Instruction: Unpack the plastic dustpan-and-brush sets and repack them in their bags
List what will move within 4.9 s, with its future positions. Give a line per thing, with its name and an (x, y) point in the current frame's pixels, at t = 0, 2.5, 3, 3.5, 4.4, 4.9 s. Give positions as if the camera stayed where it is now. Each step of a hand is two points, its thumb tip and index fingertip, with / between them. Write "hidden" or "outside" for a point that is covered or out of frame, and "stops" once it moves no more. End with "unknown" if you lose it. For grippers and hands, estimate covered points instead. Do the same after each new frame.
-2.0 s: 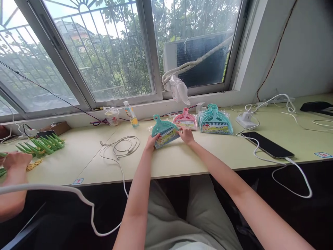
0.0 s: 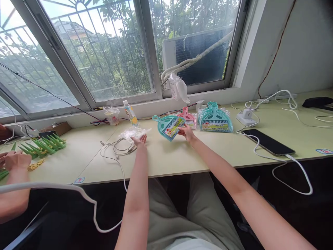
small teal dustpan: (169, 126) (160, 142) (152, 145) (152, 147) (154, 147) (159, 146)
small teal brush: (166, 125) (161, 132) (171, 122) (175, 141) (177, 140) (166, 136)
colorful label card: (174, 128) (196, 141) stops
clear plastic bag: (134, 133) (125, 138) stops
left hand: (133, 133)/(140, 132) (152, 131)/(155, 131) (143, 136)/(142, 136) (143, 138)/(144, 140) (146, 140)/(145, 144) (150, 139)/(149, 146)
right hand: (178, 128)/(179, 124) (157, 126)/(158, 131) (168, 116)/(172, 119) (173, 134)/(175, 131) (173, 135)/(177, 131) (164, 129)/(167, 128)

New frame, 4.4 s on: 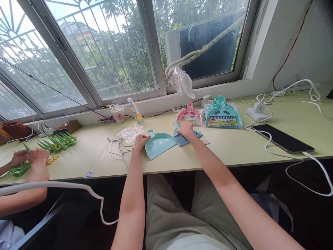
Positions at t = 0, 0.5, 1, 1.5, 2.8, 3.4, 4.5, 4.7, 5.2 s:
small teal dustpan: (158, 144) (163, 143) (170, 145) (171, 145) (173, 142) (170, 136) (157, 130) (151, 129) (150, 126)
small teal brush: (182, 136) (171, 132) (170, 142) (170, 143) (172, 142) (167, 136) (155, 129) (149, 128) (148, 126)
colorful label card: (204, 140) (204, 140) (204, 140) (204, 140) (204, 140) (204, 140) (178, 139) stops
left hand: (151, 136)/(149, 141) (155, 136)/(154, 142) (157, 138)/(157, 134) (155, 138)/(159, 134) (158, 138)/(161, 137) (163, 133)/(165, 135) (154, 132)/(152, 132) (151, 133)/(148, 131) (152, 133)/(146, 128)
right hand: (178, 131)/(181, 127) (168, 125)/(172, 124) (166, 136)/(168, 135) (164, 138)/(167, 136) (166, 139)/(168, 137) (166, 127)/(166, 128) (174, 137)/(171, 132) (175, 140)/(174, 134) (175, 140)/(173, 135)

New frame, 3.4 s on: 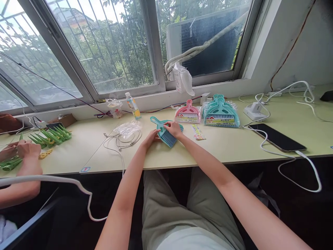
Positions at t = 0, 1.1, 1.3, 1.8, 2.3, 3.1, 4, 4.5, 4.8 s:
small teal dustpan: (168, 133) (155, 126) (149, 125) (148, 122) (152, 122) (154, 122) (158, 126) (156, 123) (156, 123)
small teal brush: (165, 132) (152, 125) (147, 124) (146, 122) (150, 121) (152, 122) (155, 124) (153, 122) (154, 122)
colorful label card: (198, 133) (177, 135) (178, 135) (178, 136) (173, 123) (168, 121) (163, 128) (162, 126) (162, 125)
left hand: (161, 129)/(163, 131) (152, 128)/(150, 128) (149, 129)/(146, 127) (150, 129)/(144, 124) (153, 130)/(147, 123) (154, 130)/(148, 122) (158, 133)/(154, 123) (156, 131)/(152, 122) (156, 130)/(153, 122)
right hand: (164, 123)/(164, 125) (172, 133)/(169, 128) (173, 137)/(172, 131) (173, 136)/(171, 132) (170, 122)/(170, 120) (170, 117)/(169, 119) (166, 125)/(170, 120) (164, 124)/(165, 128) (163, 126)/(162, 127)

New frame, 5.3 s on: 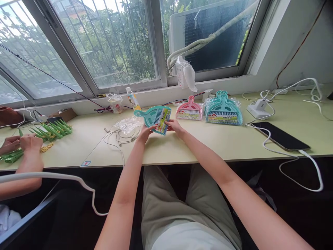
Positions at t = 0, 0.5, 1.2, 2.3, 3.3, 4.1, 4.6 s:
small teal dustpan: (157, 119) (161, 119) (162, 121) (162, 121) (161, 123) (160, 121) (165, 116)
small teal brush: (155, 117) (158, 119) (159, 120) (160, 121) (158, 123) (157, 120) (162, 115)
colorful label card: (163, 120) (167, 120) (167, 120) (168, 120) (166, 122) (165, 119) (170, 116)
clear plastic bag: (128, 126) (126, 126) (128, 128) (130, 130) (133, 129) (138, 118) (140, 112)
left hand: (157, 125)/(154, 118) (144, 122)/(145, 120) (144, 125)/(144, 122) (140, 128)/(142, 123) (145, 131)/(146, 124) (144, 125)/(143, 112) (144, 124)/(144, 112)
right hand: (165, 122)/(164, 122) (169, 122)/(168, 122) (170, 122)/(169, 122) (170, 122)/(169, 122) (168, 123)/(168, 123) (168, 122)/(168, 122) (172, 118)/(173, 118)

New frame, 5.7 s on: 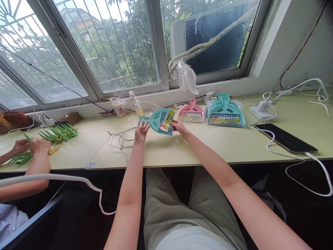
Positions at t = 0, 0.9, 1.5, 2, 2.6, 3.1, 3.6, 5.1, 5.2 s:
clear plastic bag: (144, 119) (153, 114) (154, 115) (154, 114) (156, 113) (159, 119) (158, 124) (159, 119) (160, 119)
left hand: (145, 127)/(143, 117) (155, 123)/(159, 124) (160, 129)/(160, 123) (159, 127)/(164, 127) (163, 127)/(170, 129) (155, 121)/(154, 119) (158, 130)/(162, 127) (161, 130)/(165, 125) (161, 130)/(164, 126)
right hand: (169, 123)/(169, 123) (170, 123)/(170, 122) (171, 123)/(171, 117) (169, 122)/(172, 115) (168, 120)/(171, 114) (168, 124)/(171, 117) (165, 129)/(164, 116) (169, 125)/(168, 114) (169, 125)/(168, 113)

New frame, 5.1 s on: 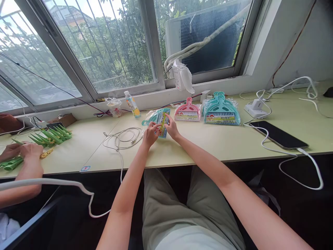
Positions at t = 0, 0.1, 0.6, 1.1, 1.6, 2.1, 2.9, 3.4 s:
clear plastic bag: (156, 119) (156, 119) (156, 119) (157, 119) (158, 119) (158, 123) (159, 126) (159, 126)
left hand: (157, 130)/(161, 125) (158, 130)/(160, 126) (156, 128)/(158, 126) (156, 126)/(157, 124) (155, 131)/(161, 128) (154, 130)/(161, 127) (154, 132)/(160, 135) (160, 133)/(163, 136)

